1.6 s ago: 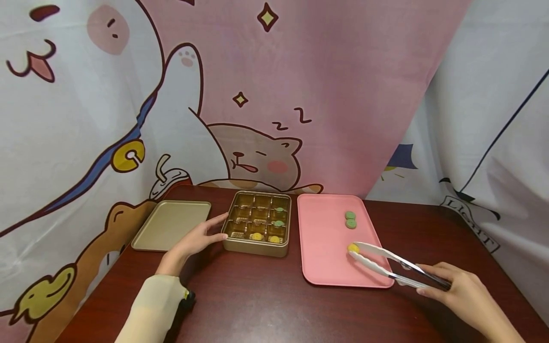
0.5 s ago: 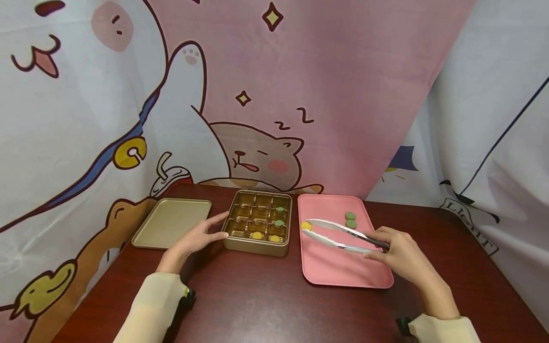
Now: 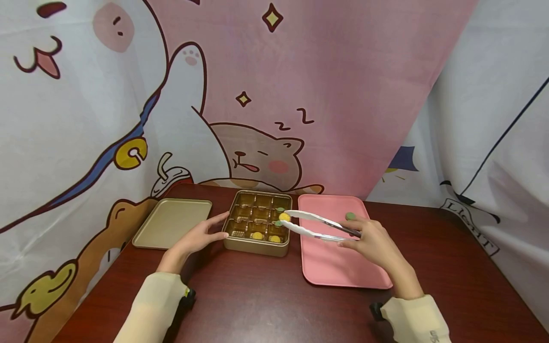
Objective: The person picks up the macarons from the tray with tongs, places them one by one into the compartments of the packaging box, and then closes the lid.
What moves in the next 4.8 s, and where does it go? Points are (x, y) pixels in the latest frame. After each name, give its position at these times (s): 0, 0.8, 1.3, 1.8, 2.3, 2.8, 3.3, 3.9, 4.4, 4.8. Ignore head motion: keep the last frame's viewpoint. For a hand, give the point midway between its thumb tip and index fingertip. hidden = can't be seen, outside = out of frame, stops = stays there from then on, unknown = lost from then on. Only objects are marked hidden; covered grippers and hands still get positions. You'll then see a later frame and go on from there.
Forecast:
metal tongs with white tips: (323, 228) (299, 220) (296, 219) (305, 217) (319, 215) (344, 215) (368, 224) (379, 239) (385, 244) (383, 244)
yellow macaron: (285, 218) (265, 213) (258, 221) stops
right hand: (346, 234) (320, 228) (318, 226) (326, 225) (342, 223) (367, 225) (390, 236) (403, 251) (408, 254) (405, 255)

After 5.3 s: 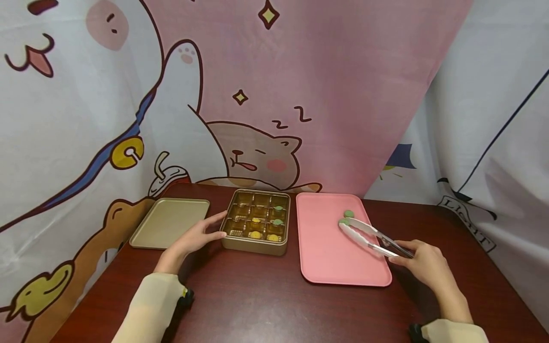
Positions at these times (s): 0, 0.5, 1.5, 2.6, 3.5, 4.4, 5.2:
metal tongs with white tips: (378, 241) (367, 235) (335, 218) (294, 205) (326, 201) (368, 219) (376, 232)
green macaron: (343, 222) (333, 217) (303, 204) (265, 195) (261, 204) stops
right hand: (400, 252) (389, 246) (357, 226) (312, 210) (347, 210) (391, 233) (398, 244)

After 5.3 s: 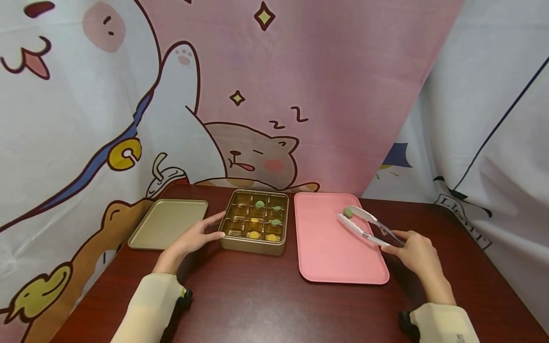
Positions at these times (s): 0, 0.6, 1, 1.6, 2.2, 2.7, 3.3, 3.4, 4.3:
metal tongs with white tips: (374, 231) (374, 231) (378, 234) (386, 242) (380, 241) (361, 237) (334, 227) (328, 225) (268, 227)
green macaron: (347, 212) (346, 215) (350, 218) (356, 226) (350, 225) (331, 222) (304, 214) (298, 213) hidden
right hand: (396, 242) (393, 241) (400, 245) (409, 252) (403, 252) (383, 247) (357, 237) (351, 234) (289, 232)

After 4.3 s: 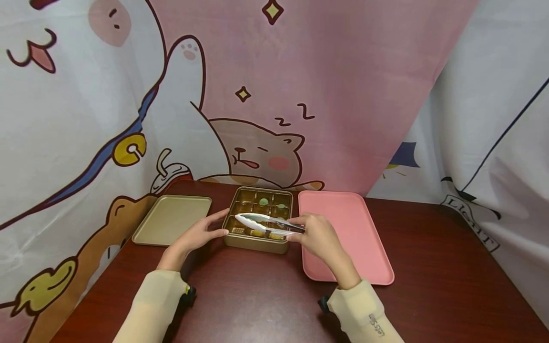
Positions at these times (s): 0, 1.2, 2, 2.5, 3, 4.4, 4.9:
metal tongs with white tips: (273, 226) (312, 207) (415, 232) (421, 241) (424, 243) (427, 249) (427, 249)
right hand: (294, 231) (336, 219) (433, 241) (441, 251) (446, 252) (204, 248) (205, 246)

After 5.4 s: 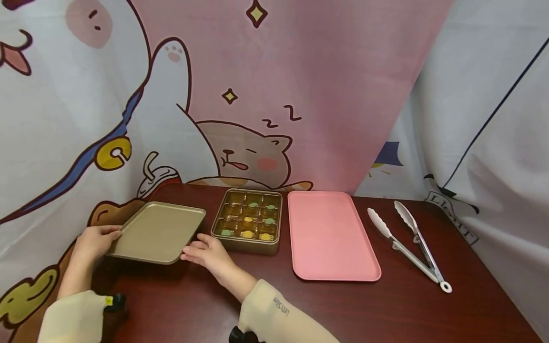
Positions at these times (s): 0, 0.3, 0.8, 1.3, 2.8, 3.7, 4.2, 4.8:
gold square tin lid: (159, 232) (171, 215) (216, 181) (233, 186) (250, 214) stops
left hand: (124, 228) (139, 211) (181, 184) (199, 186) (227, 207) stops
right hand: (195, 243) (206, 228) (258, 195) (281, 191) (282, 214) (283, 211) (281, 212) (279, 213)

